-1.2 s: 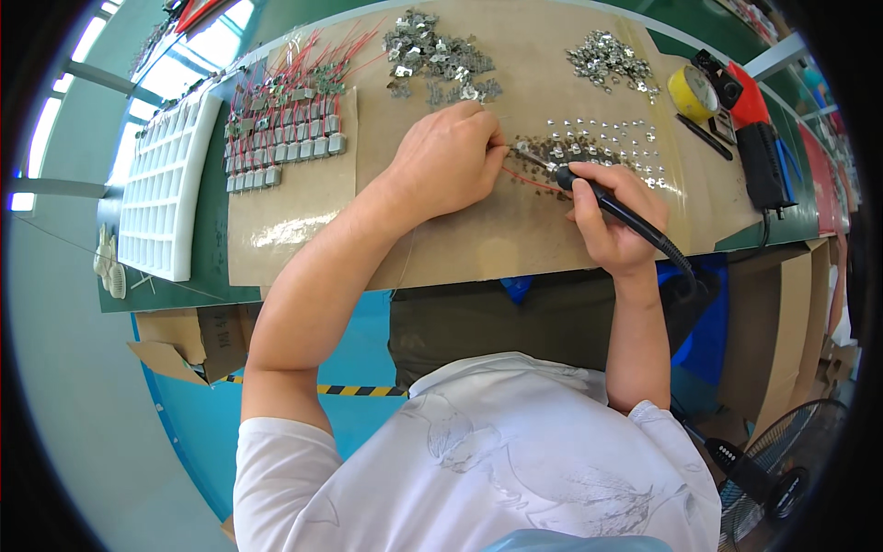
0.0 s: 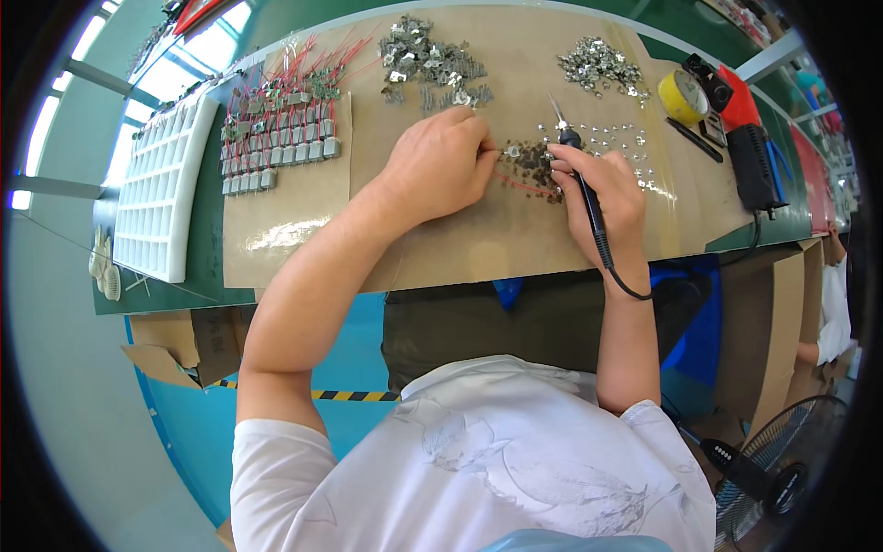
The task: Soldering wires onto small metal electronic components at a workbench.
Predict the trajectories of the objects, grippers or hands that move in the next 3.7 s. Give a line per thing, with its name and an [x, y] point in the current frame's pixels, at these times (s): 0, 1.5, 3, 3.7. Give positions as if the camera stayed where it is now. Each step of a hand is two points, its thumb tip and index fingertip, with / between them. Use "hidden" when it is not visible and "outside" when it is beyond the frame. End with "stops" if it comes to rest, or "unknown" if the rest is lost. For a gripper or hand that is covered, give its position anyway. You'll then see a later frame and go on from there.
black soldering iron: [581, 181] [559, 170] [616, 202] [616, 201]
small grey component with red wires: [508, 178] [401, 210] hidden hidden
left hand: [489, 154]/[479, 150] [448, 133]/[440, 121] [508, 164]/[500, 154] [509, 163]/[500, 154]
right hand: [564, 171]/[558, 148] [548, 162]/[538, 135] [594, 190]/[593, 175] [594, 190]/[593, 176]

